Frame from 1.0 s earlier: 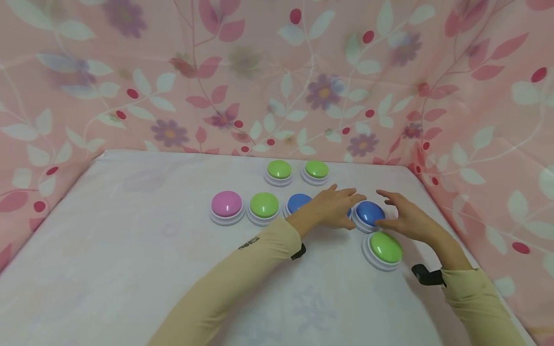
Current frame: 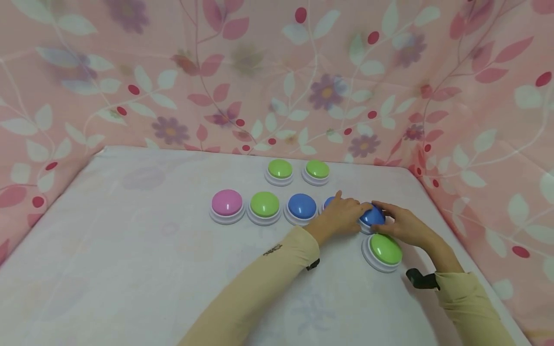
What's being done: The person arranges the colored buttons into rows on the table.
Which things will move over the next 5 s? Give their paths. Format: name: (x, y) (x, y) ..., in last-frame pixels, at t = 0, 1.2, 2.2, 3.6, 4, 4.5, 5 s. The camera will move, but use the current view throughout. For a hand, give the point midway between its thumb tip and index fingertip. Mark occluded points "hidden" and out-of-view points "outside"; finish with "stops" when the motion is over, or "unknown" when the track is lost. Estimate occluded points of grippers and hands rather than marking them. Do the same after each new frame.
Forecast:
blue button with white base: (371, 218) (379, 205) (340, 198) (245, 224) (231, 234) (223, 241) (223, 242)
left hand: (366, 218) (376, 208) (333, 205) (234, 240) (220, 248) (214, 251) (214, 252)
right hand: (371, 217) (381, 206) (343, 197) (245, 225) (229, 235) (221, 240) (221, 242)

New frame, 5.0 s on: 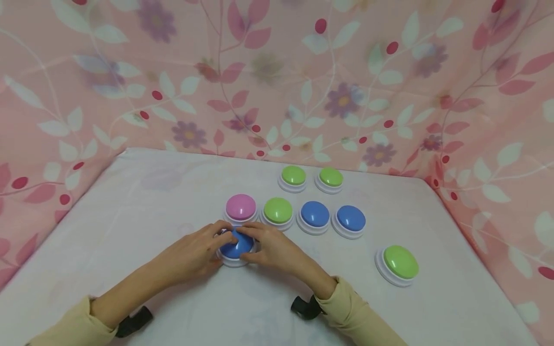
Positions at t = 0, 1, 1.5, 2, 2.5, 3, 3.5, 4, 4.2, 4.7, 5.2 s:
left hand: (227, 255) (254, 220) (294, 170) (291, 169) (287, 179) (288, 178) (288, 177) (288, 174) (287, 173) (283, 173) (281, 198)
right hand: (235, 245) (277, 201) (308, 164) (298, 165) (295, 177) (295, 177) (296, 175) (295, 172) (295, 170) (294, 171) (295, 188)

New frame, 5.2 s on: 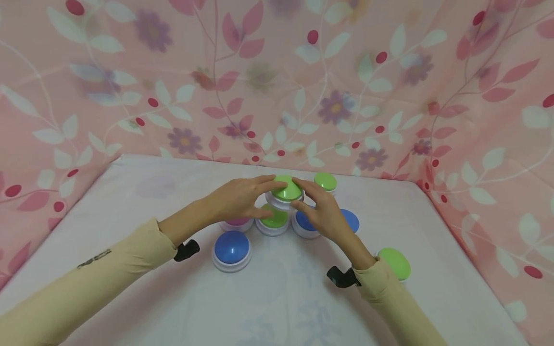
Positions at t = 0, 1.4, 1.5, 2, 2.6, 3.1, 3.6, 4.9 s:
green button with white base: (286, 191) (279, 246) (279, 248) (277, 254) stops
left hand: (277, 202) (276, 270) (275, 271) (273, 277) (272, 275) (280, 259) (307, 212) (321, 186)
right hand: (290, 192) (283, 246) (282, 248) (280, 256) (281, 256) (291, 243) (324, 198) (325, 180)

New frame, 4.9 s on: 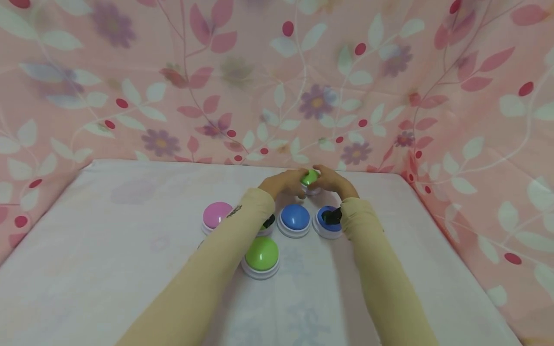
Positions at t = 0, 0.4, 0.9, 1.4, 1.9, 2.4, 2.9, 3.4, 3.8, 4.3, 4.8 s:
green button with white base: (309, 180) (307, 179) (308, 179) (307, 179) (305, 171) (306, 167) (308, 183) (311, 216) (308, 242) (301, 256) (302, 256)
left hand: (306, 184) (305, 185) (305, 185) (303, 185) (297, 174) (296, 174) (297, 193) (302, 235) (300, 261) (297, 270) (296, 270)
right hand: (310, 177) (307, 180) (307, 180) (306, 179) (302, 170) (302, 167) (305, 182) (309, 218) (305, 244) (299, 257) (299, 258)

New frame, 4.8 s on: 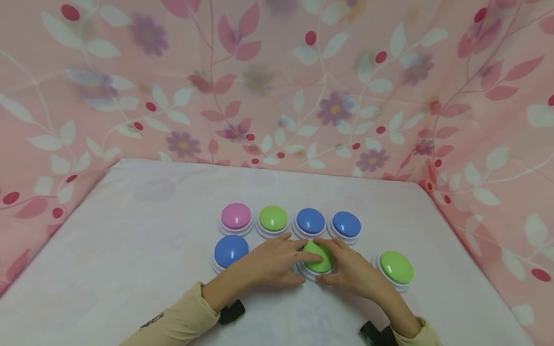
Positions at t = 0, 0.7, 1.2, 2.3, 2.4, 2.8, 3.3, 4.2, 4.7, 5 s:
green button with white base: (395, 269) (395, 269) (395, 269) (395, 269) (398, 268) (397, 268) (396, 268) (387, 261) (361, 260) (356, 262)
left hand: (312, 272) (312, 272) (319, 266) (395, 274) (393, 277) (391, 279) (390, 279) (378, 276) (355, 274) (352, 276)
right hand: (314, 261) (314, 261) (319, 257) (390, 261) (387, 263) (384, 265) (384, 266) (373, 258) (350, 256) (345, 259)

